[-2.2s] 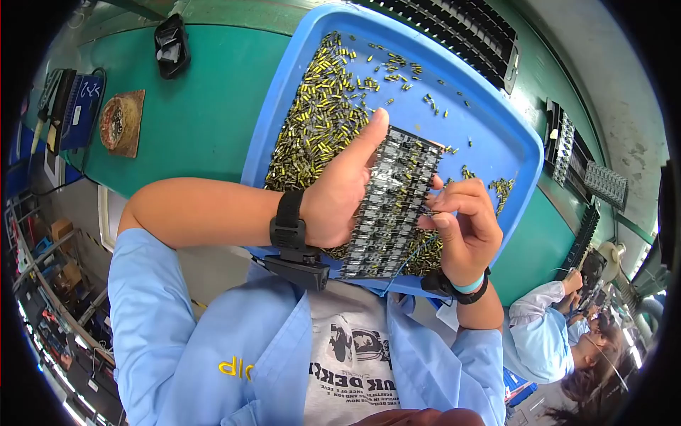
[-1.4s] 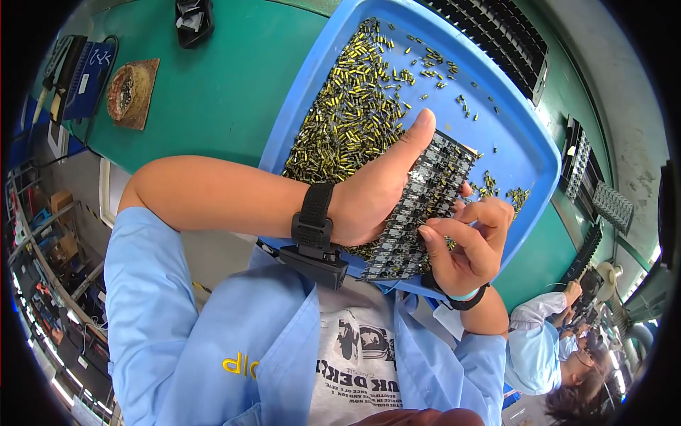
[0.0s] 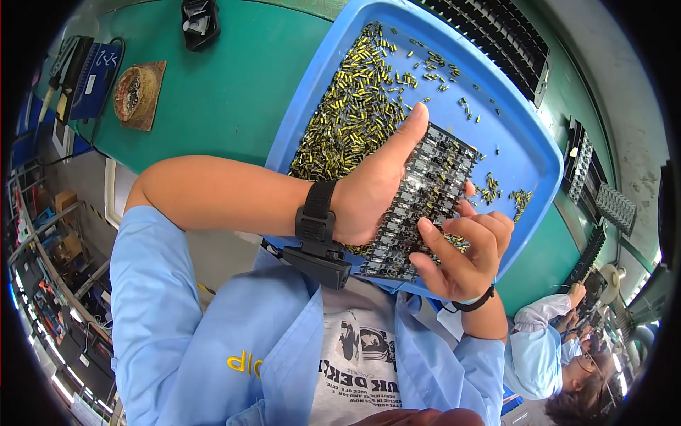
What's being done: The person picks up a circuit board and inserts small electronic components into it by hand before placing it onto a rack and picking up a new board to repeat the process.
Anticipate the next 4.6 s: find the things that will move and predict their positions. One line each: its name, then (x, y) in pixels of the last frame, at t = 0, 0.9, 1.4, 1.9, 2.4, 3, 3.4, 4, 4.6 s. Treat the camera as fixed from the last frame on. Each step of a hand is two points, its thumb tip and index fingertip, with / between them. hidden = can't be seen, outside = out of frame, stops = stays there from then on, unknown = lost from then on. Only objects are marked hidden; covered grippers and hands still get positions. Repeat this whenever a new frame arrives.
black circuit board panel: (422, 202) (420, 194) (417, 190) (415, 194) (417, 196) (421, 192) stops
small black and yellow capacitor: hidden hidden (465, 204) (467, 205) (472, 196) (434, 233) (416, 220) (414, 220) hidden
left hand: (408, 107)/(473, 165) (402, 89)/(476, 153) (394, 88)/(470, 145) (397, 93)/(468, 152) (401, 95)/(469, 156) (397, 94)/(467, 147) stops
right hand: (410, 254)/(421, 225) (421, 250)/(427, 245) (468, 206)/(473, 196) (468, 208)/(474, 202) (480, 199)/(476, 196) (442, 229)/(452, 221) (416, 231)/(424, 223) (416, 228)/(423, 220) (410, 242)/(416, 229)

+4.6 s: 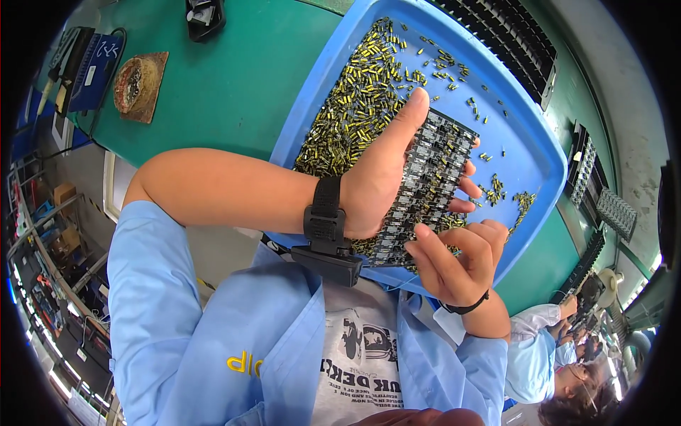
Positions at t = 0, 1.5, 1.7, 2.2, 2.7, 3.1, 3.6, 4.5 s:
black circuit board panel: (426, 189) (438, 153) (440, 157) (434, 148) (437, 154) (435, 160) (439, 175) (438, 178)
small black and yellow capacitor: hidden hidden hidden (466, 207) (475, 206) (462, 204) (430, 208) hidden
left hand: (406, 86)/(473, 144) (402, 78)/(478, 136) (407, 82)/(480, 144) (402, 80)/(475, 139) (406, 85)/(474, 143) (413, 94)/(474, 149) (429, 113)/(478, 150) (438, 120)/(479, 161)
right hand: (414, 241)/(422, 229) (435, 230)/(445, 214) (434, 232)/(440, 219) (462, 209)/(471, 200) (480, 209)/(487, 201) (466, 213)/(472, 205) (440, 215)/(437, 210) (448, 226)/(429, 216)

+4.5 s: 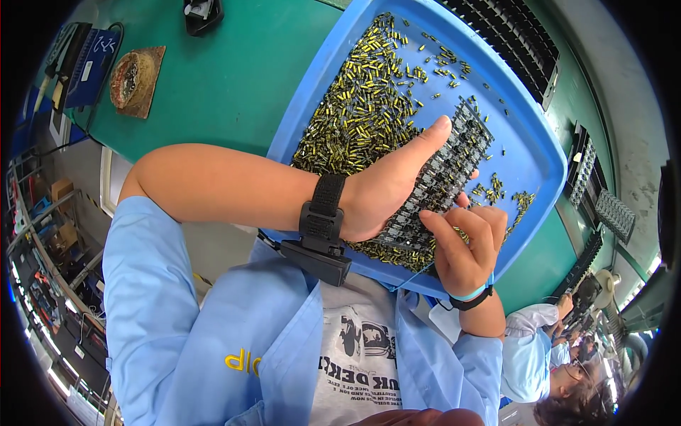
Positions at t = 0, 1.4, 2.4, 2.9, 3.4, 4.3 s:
black circuit board panel: (438, 177) (439, 152) (440, 159) (440, 162) (440, 163) (440, 157)
small black and yellow capacitor: hidden (459, 187) (433, 217) (423, 216) (419, 217) hidden
left hand: (440, 118)/(480, 161) (413, 80)/(481, 144) (419, 94)/(476, 150) (421, 98)/(476, 152) (421, 103)/(475, 156) (412, 84)/(484, 149)
right hand: (447, 225)/(428, 215) (460, 213)/(465, 203) (441, 223)/(446, 217) (432, 222)/(435, 218) (426, 221)/(429, 217) (441, 233)/(450, 214)

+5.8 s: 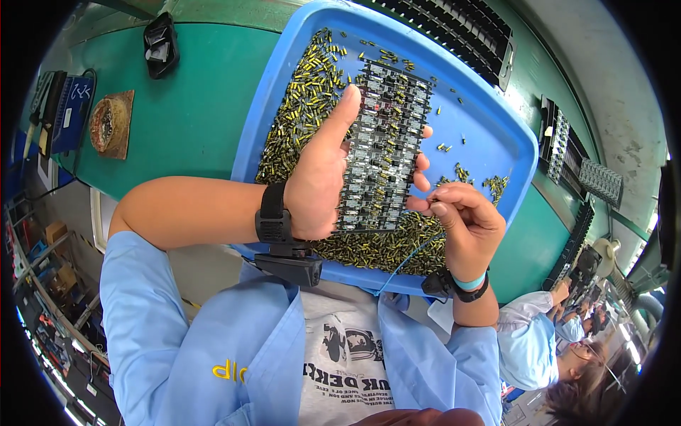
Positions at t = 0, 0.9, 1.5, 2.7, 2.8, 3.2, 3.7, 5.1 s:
black circuit board panel: (383, 147) (383, 155) (388, 156) (387, 154) (387, 154) (388, 157) (391, 160) (408, 138)
small black and yellow capacitor: (431, 201) (414, 211) (376, 228) (375, 225) (374, 225) hidden hidden hidden
left hand: (341, 86)/(426, 130) (350, 93)/(427, 139) (355, 94)/(427, 141) (355, 95)/(425, 140) (355, 96)/(425, 140) (356, 99)/(426, 144) (362, 99)/(432, 148) (351, 83)/(427, 125)
right hand: (431, 207)/(439, 194) (414, 215)/(422, 206) (388, 233)/(388, 225) (383, 232)/(383, 223) (383, 231)/(382, 223) (394, 234)/(382, 228) (383, 240)/(379, 231) (445, 214)/(433, 215)

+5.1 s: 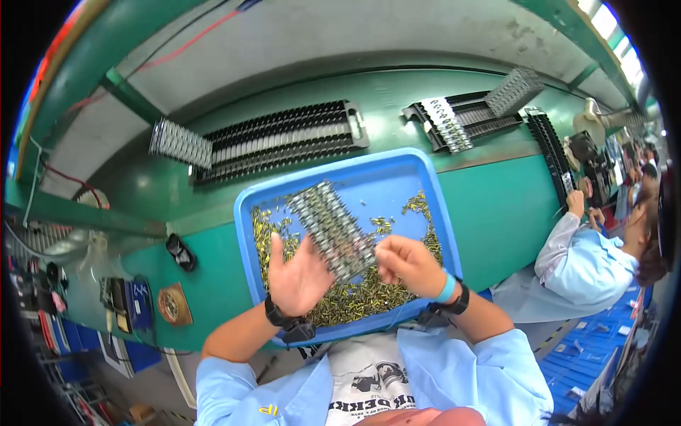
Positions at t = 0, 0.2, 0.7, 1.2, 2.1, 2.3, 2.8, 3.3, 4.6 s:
black circuit board panel: (332, 230) (423, 142) (464, 122) stops
left hand: (275, 230)/(330, 217) (242, 239)/(291, 219) (215, 313)/(243, 284) (228, 314)/(260, 287) (430, 328)/(428, 324) (421, 322)/(423, 307) (386, 367)/(390, 333) (379, 344)/(375, 322) (272, 357)/(288, 355)
right hand: (379, 254)/(376, 260) (454, 175)/(450, 182) (485, 137)/(486, 143) (482, 140)/(481, 144) (604, 369)/(595, 383) (582, 372)/(565, 389) (408, 286)/(393, 317) (360, 326)/(355, 358) (274, 352)/(260, 338)

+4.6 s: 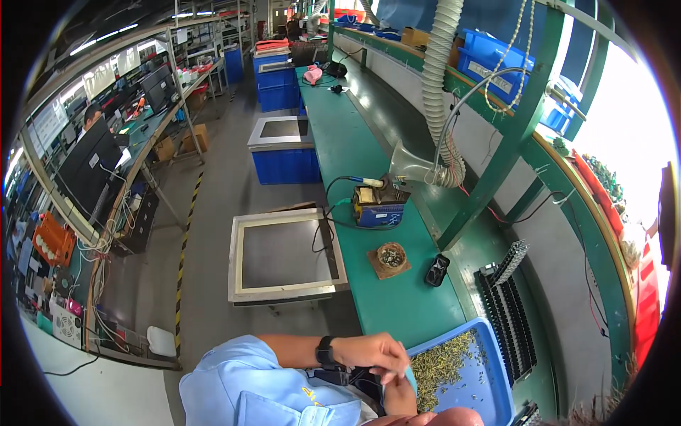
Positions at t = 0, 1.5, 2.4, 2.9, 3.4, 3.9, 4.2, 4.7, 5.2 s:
black circuit board panel: hidden hidden hidden hidden hidden (516, 261) (509, 258) (527, 271) outside
left hand: (402, 370)/(398, 379) (409, 357)/(417, 359) (385, 352)/(415, 345) (396, 335)/(422, 311) (410, 293)/(440, 306) (408, 275)/(445, 289) (380, 275)/(413, 284) (380, 287)/(418, 300) (416, 297)/(443, 311)
right hand: (388, 364)/(392, 350) (448, 345)/(436, 352) (383, 366)/(385, 361) (370, 377)/(371, 372) (379, 368)/(382, 360) (502, 276)/(527, 267) (494, 267)/(520, 259) (521, 271)/(533, 265) outside

